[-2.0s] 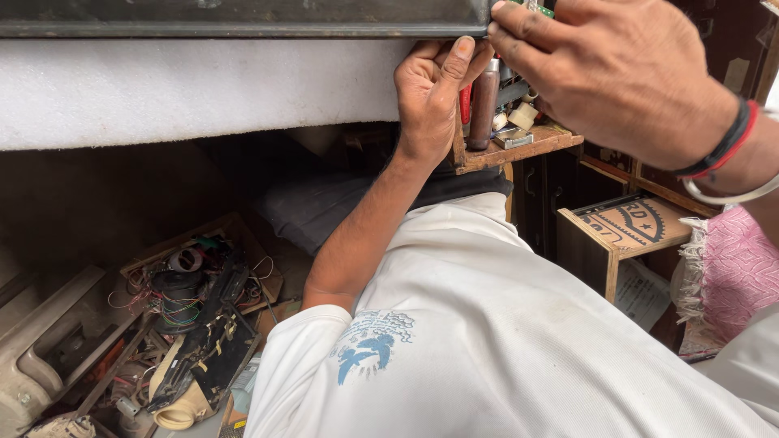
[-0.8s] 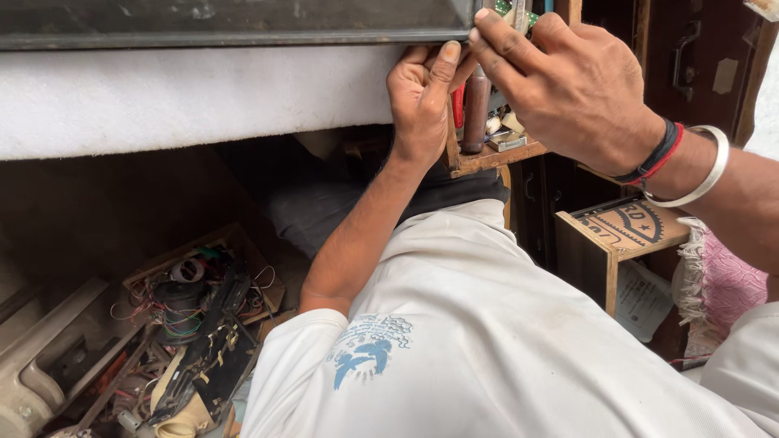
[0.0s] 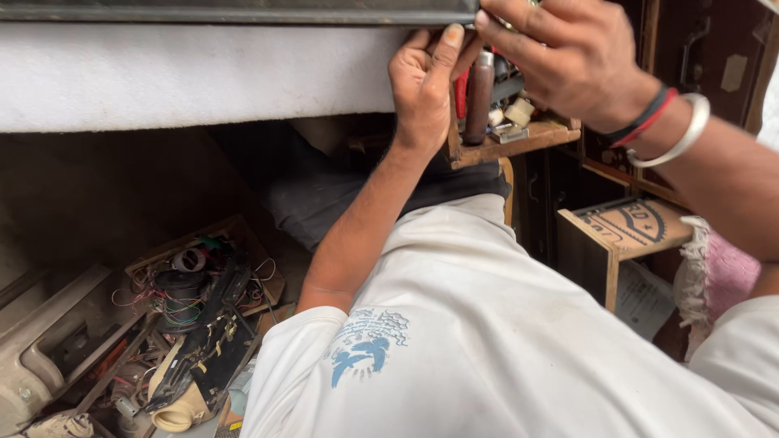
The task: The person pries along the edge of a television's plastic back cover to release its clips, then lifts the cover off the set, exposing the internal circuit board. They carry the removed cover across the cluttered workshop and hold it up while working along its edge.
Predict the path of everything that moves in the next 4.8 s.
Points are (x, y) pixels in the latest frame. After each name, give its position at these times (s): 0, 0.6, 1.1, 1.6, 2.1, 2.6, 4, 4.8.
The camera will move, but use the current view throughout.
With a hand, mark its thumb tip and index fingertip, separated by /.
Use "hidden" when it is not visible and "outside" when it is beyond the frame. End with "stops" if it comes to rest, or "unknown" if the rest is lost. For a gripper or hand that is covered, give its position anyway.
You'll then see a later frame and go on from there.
thin metal prying tool: (502, 10) hidden hidden (548, 6) (538, 11) (512, 5) (526, 15) (543, 19)
dark grey plastic television back cover: (237, 10) (233, 11) (253, 16) (258, 11) (258, 0) outside outside outside
left hand: (454, 33)/(469, 22) (459, 38)/(474, 29) (457, 35)/(473, 24) (457, 35)/(473, 15) (460, 35)/(477, 15) (460, 31)/(469, 21) (460, 30)/(462, 10) (488, 33)/(496, 18)
right hand: (508, 43)/(478, 17) (527, 44)/(499, 13) (517, 54)/(486, 19) (534, 15)/outside (540, 30)/outside (499, 16)/outside (502, 22)/outside (573, 48)/(544, 12)

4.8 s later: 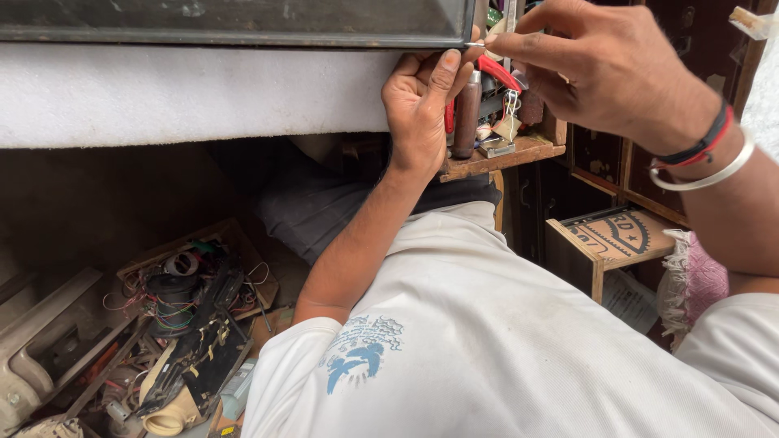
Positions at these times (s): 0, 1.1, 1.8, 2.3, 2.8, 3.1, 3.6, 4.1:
thin metal prying tool: (497, 47) (510, 51) (498, 62) (511, 68) (512, 69) (512, 69) (513, 69) hidden
dark grey plastic television back cover: (234, 19) (228, 12) (240, 25) (261, 32) (267, 32) (259, 29) (253, 32) (251, 31)
right hand: (527, 74)/(496, 43) (533, 88)/(481, 30) (516, 86)/(474, 35) (510, 82)/(478, 49) (519, 82)/(479, 47) (519, 82)/(487, 45) (511, 81)/(475, 44) (543, 57)/(510, 41)

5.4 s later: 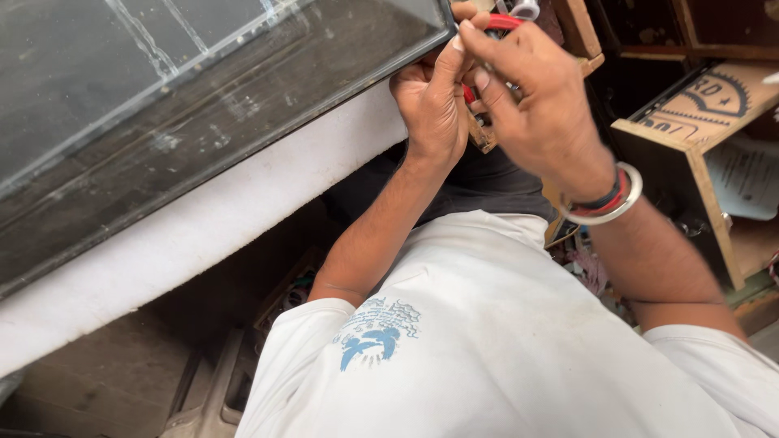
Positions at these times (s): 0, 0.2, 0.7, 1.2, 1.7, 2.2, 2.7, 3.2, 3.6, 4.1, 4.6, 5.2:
thin metal prying tool: (497, 73) (497, 74) (497, 61) (486, 61) (476, 60) (488, 49) (492, 69) (495, 86) (526, 65) (486, 34) (474, 37) (460, 40)
dark grey plastic television back cover: (170, 85) (168, 80) (168, 76) (166, 72) (172, 69) (173, 72) (172, 77) (181, 86) (188, 79) (202, 86) (198, 82) (219, 95)
left hand: (459, 41)/(465, 25) (457, 42)/(464, 29) (455, 45)/(451, 19) (450, 48)/(443, 17) (454, 48)/(444, 13) (453, 51)/(445, 22) (452, 46)/(456, 35) (446, 54)/(454, 49) (436, 57)/(445, 20) (437, 55)/(450, 24) (437, 55)/(453, 30) (439, 45)/(460, 23)
right hand: (484, 70)/(467, 29) (483, 67)/(466, 31) (484, 68)/(456, 27) (470, 81)/(454, 23) (472, 69)/(466, 21) (482, 56)/(464, 13) (483, 57)/(462, 13) (470, 65)/(462, 24) (501, 62)/(485, 32) (522, 55)/(475, 28) (515, 56)/(484, 30) (490, 73)/(468, 34)

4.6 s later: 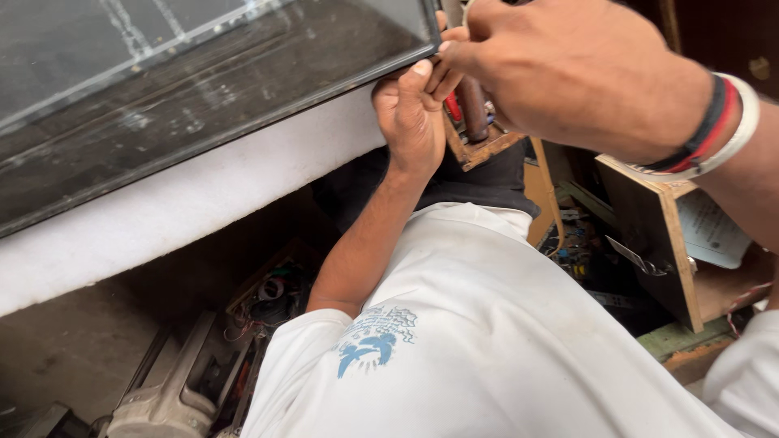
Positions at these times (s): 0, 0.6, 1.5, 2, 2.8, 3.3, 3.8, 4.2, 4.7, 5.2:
thin metal prying tool: (454, 56) (441, 57) (451, 60) hidden hidden (492, 65) (482, 69) (478, 59) (473, 47) (467, 34)
dark grey plastic television back cover: (170, 63) (192, 79) (189, 91) (198, 95) (205, 107) (198, 88) (186, 78) (174, 76) (178, 91) (167, 64)
left hand: (421, 68)/(440, 45) (423, 58)/(448, 39) (414, 68)/(437, 48) (419, 61)/(445, 65) (414, 61)/(440, 88) (413, 62)/(437, 40) (423, 58)/(440, 53) (430, 60)/(446, 78) (426, 62)/(438, 80) (427, 53)/(439, 30)
right hand: (489, 81)/(461, 52) (469, 93)/(448, 52) (483, 80)/(455, 59) (464, 104)/(439, 51) (435, 82)/(434, 60) (491, 73)/(472, 43) (476, 74)/(453, 56) (457, 86)/(446, 48) (456, 84)/(437, 63) (464, 41)/(440, 21)

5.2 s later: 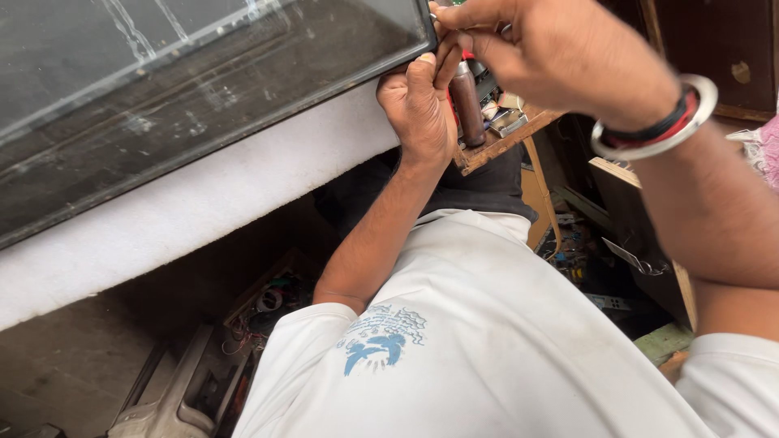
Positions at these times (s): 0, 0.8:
thin metal prying tool: (469, 27) (437, 13)
dark grey plastic television back cover: (170, 68) (149, 66)
right hand: (465, 34)/(441, 15) (437, 65)/(437, 22)

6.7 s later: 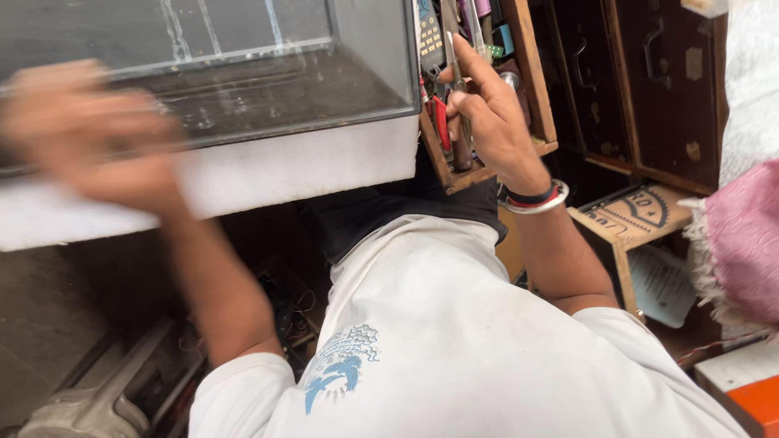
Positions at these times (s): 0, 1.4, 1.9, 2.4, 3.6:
thin metal prying tool: (458, 80) (425, 29) outside outside outside
dark grey plastic television back cover: (213, 51) (134, 47) (141, 41) (131, 37) (131, 34)
left hand: (138, 92)/(52, 73) (405, 118)/(393, 32) (407, 118)/(408, 40) (403, 112)/(406, 54) (412, 95)/(416, 88)
right hand: (460, 97)/(451, 40) (433, 3)/outside outside outside outside

